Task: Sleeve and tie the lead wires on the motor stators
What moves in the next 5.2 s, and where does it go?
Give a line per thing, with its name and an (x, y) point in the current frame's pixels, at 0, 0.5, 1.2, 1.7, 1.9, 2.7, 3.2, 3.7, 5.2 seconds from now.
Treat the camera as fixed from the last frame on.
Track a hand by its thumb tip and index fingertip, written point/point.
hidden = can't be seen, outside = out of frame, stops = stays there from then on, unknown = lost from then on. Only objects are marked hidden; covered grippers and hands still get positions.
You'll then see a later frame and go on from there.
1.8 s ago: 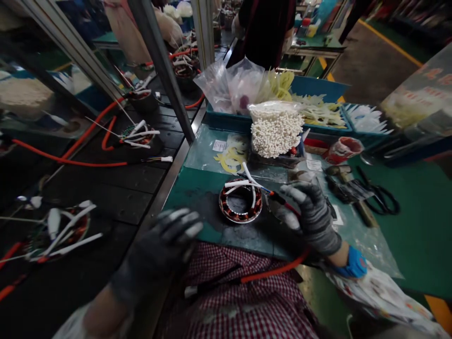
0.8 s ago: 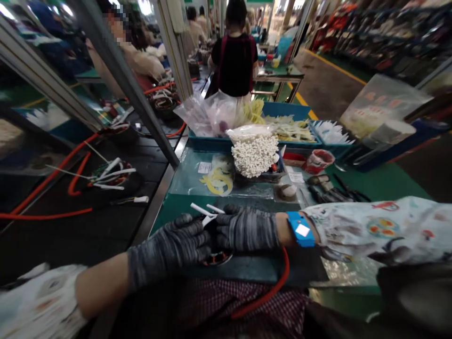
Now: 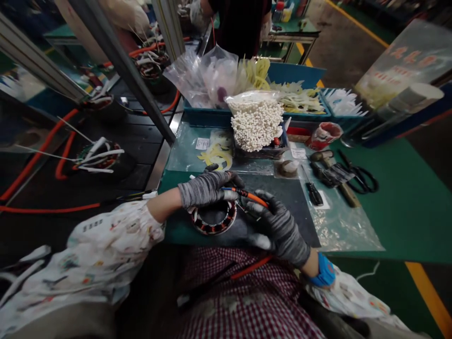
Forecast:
curved green circuit board: hidden (263, 220) (243, 201) (224, 210) (216, 214) (217, 220) (230, 222) (237, 217) (240, 210)
curved insulation paper piece: hidden hidden hidden hidden hidden hidden hidden (202, 151) (210, 203)
left hand: (236, 194)/(241, 190) (241, 206)/(248, 202) (223, 217)/(221, 212) (191, 175)/(198, 172) (206, 168)/(209, 166) (205, 169)/(204, 166) (206, 168)/(206, 165) (204, 148)/(206, 144) (212, 239)/(224, 227)
right hand: (246, 230)/(244, 206) (257, 228)/(255, 221) (236, 215)/(238, 207) unknown

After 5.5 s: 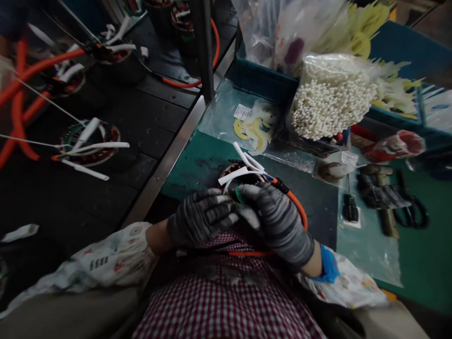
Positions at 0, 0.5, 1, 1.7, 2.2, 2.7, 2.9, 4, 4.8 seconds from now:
motor stator with orange cable: (239, 186) (239, 184) (238, 207) (239, 209) (259, 212) (257, 214) (262, 215) (235, 179) (230, 178)
curved green circuit board: (239, 195) hidden hidden hidden hidden hidden hidden (221, 187) (224, 189)
curved insulation paper piece: (234, 181) hidden hidden hidden (270, 205) (277, 209) (289, 202) hidden hidden
left hand: (227, 222)/(237, 217) (236, 200)/(248, 162) (233, 236)/(242, 187) (240, 233)/(251, 188) (256, 245)/(271, 202) (257, 241)/(250, 196) (260, 233)/(259, 197) (237, 198)/(243, 157) (215, 203)/(232, 194)
right hand: (240, 204)/(234, 192) (230, 204)/(229, 195) (244, 227)/(229, 225) (242, 237)/(232, 231) (260, 217)/(273, 187) (261, 225)/(289, 193) (268, 225)/(293, 193) unknown

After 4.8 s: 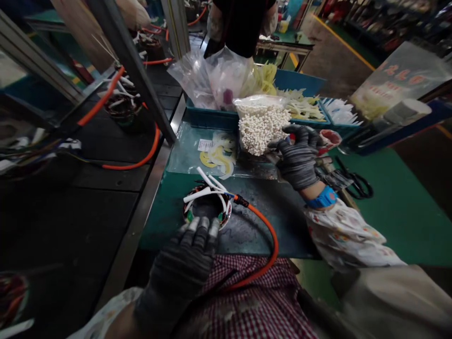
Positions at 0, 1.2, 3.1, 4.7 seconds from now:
curved green circuit board: (205, 222) hidden hidden (221, 212)
thin white tie: hidden (221, 226) (224, 197) (218, 196)
left hand: (198, 240)/(214, 224) (222, 228)/(218, 223) (220, 226)/(219, 221) (211, 229)/(204, 222)
right hand: (266, 153)/(272, 147) (235, 256)/(229, 249) (222, 190)/(219, 177) (246, 200)/(250, 204)

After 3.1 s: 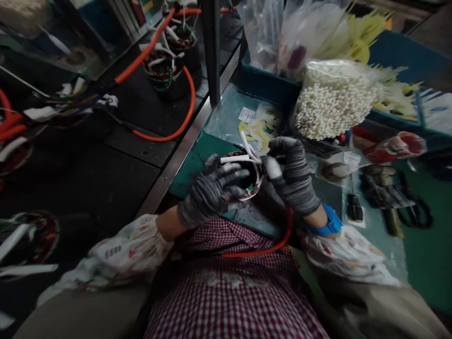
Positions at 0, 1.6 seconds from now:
left hand: (243, 196)/(244, 192) (231, 197)/(226, 189)
right hand: (259, 162)/(260, 148) (300, 172)/(297, 180)

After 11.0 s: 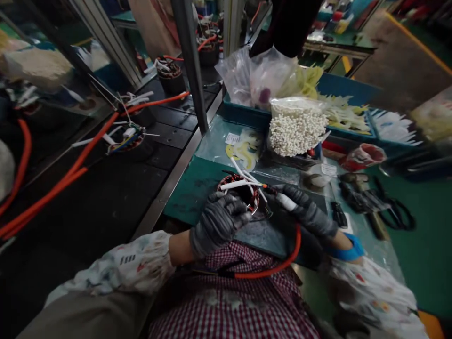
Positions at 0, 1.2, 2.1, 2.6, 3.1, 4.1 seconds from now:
motor stator with orange cable: (238, 196) (235, 203) (243, 201) (238, 207) (237, 196) (239, 198)
curved green circuit board: hidden hidden hidden (299, 222) (276, 195) (284, 196)
right hand: (272, 195)/(264, 191) (249, 204)/(246, 207) (278, 237)/(275, 235) (280, 219)/(291, 221) (231, 199)/(239, 185) (293, 193)/(273, 189)

